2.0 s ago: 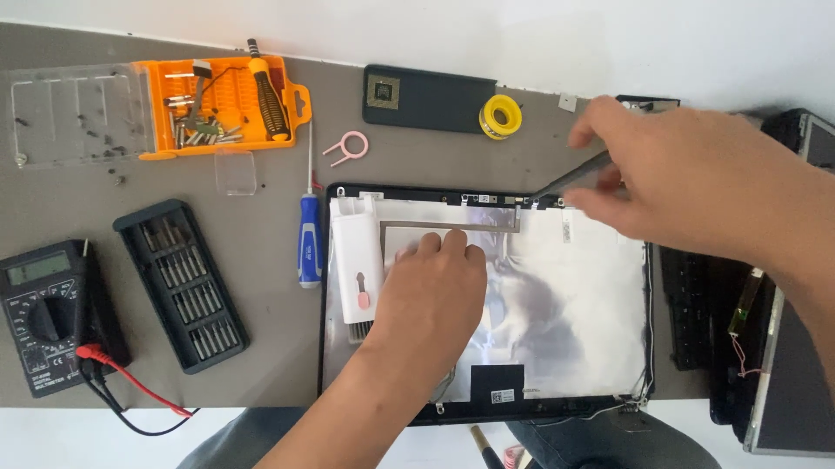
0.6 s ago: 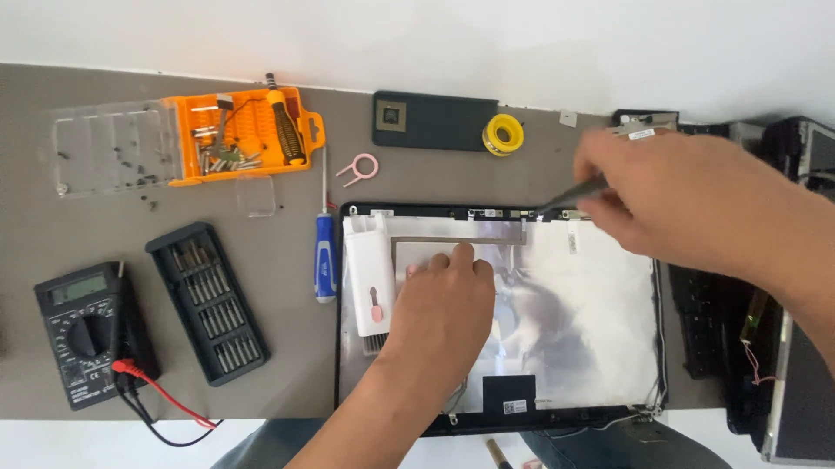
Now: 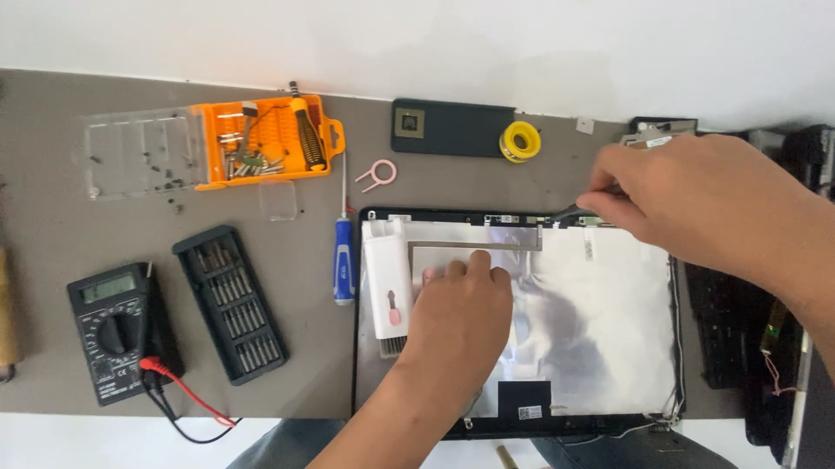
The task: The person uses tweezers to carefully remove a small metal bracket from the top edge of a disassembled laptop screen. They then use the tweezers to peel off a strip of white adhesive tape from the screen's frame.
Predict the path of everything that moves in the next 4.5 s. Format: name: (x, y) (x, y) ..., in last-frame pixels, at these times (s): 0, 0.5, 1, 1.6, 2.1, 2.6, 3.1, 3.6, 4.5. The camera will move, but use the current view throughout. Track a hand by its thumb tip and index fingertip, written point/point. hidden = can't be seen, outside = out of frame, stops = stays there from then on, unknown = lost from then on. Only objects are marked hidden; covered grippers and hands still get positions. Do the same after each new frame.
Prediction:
dark metal tweezers: (584, 206) (595, 200) (595, 191) (545, 192) (546, 195) (548, 193) (549, 192) (544, 194) (501, 201)
right hand: (593, 206)/(619, 197) (598, 212)/(607, 197) (590, 212)/(587, 195) (545, 201)/(554, 193) (547, 203)/(551, 195) (550, 200)/(560, 188) (550, 200)/(559, 190) (546, 201)/(556, 192) (494, 193)/(567, 201)

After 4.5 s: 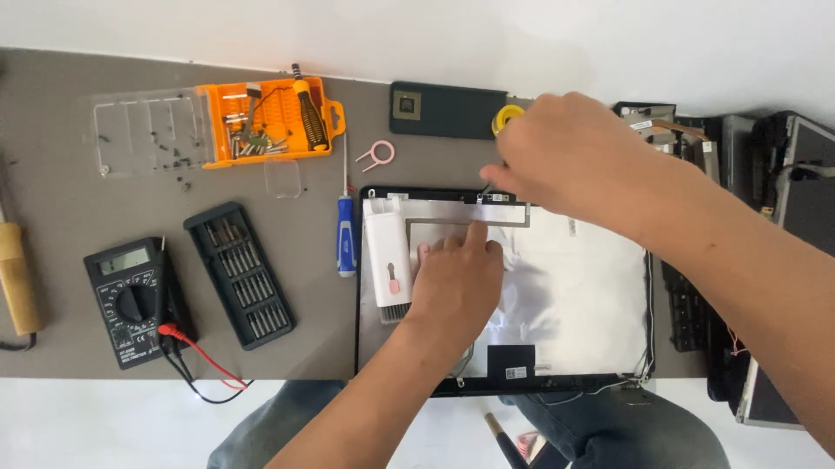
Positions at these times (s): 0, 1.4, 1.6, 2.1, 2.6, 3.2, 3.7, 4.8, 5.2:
dark metal tweezers: (494, 182) (568, 213) (564, 211) (563, 206) (562, 204) (564, 200) (523, 171) stops
right hand: (488, 175)/(553, 182) (576, 215)/(577, 211) (569, 213)/(573, 209) (566, 208)/(570, 205) (565, 207)/(570, 206) (564, 204)/(572, 206) (533, 180)/(545, 172) (518, 187)/(561, 175) (528, 184)/(534, 178)

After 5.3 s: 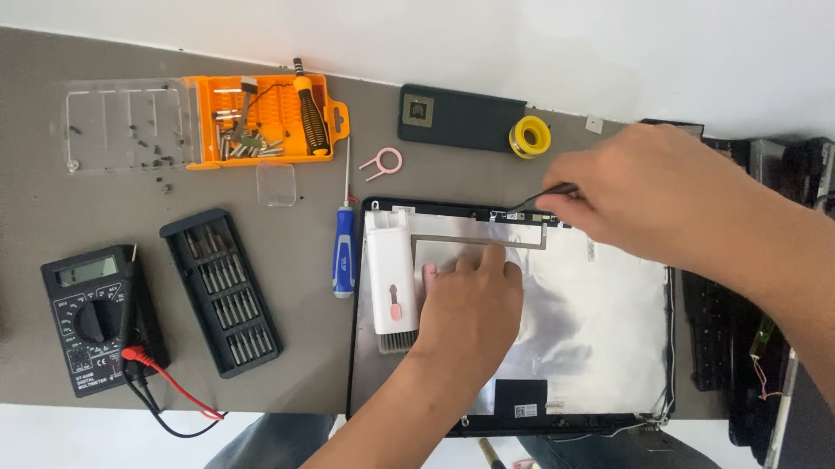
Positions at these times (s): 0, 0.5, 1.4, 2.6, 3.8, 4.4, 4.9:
dark metal tweezers: (544, 194) (538, 191) (643, 232) (644, 233) (609, 207) (618, 204) (621, 208)
left hand: (488, 302)/(494, 288) (485, 296)/(492, 289) (465, 304)/(492, 286) (462, 307)/(491, 294) (465, 304)/(490, 292) (459, 309)/(487, 291) (459, 308)/(487, 291)
right hand: (549, 205)/(568, 209) (536, 199)/(565, 204) (649, 238)/(645, 234) (649, 240)/(649, 237) (610, 223)/(620, 214) (617, 215)/(622, 202) (623, 218)/(626, 214)

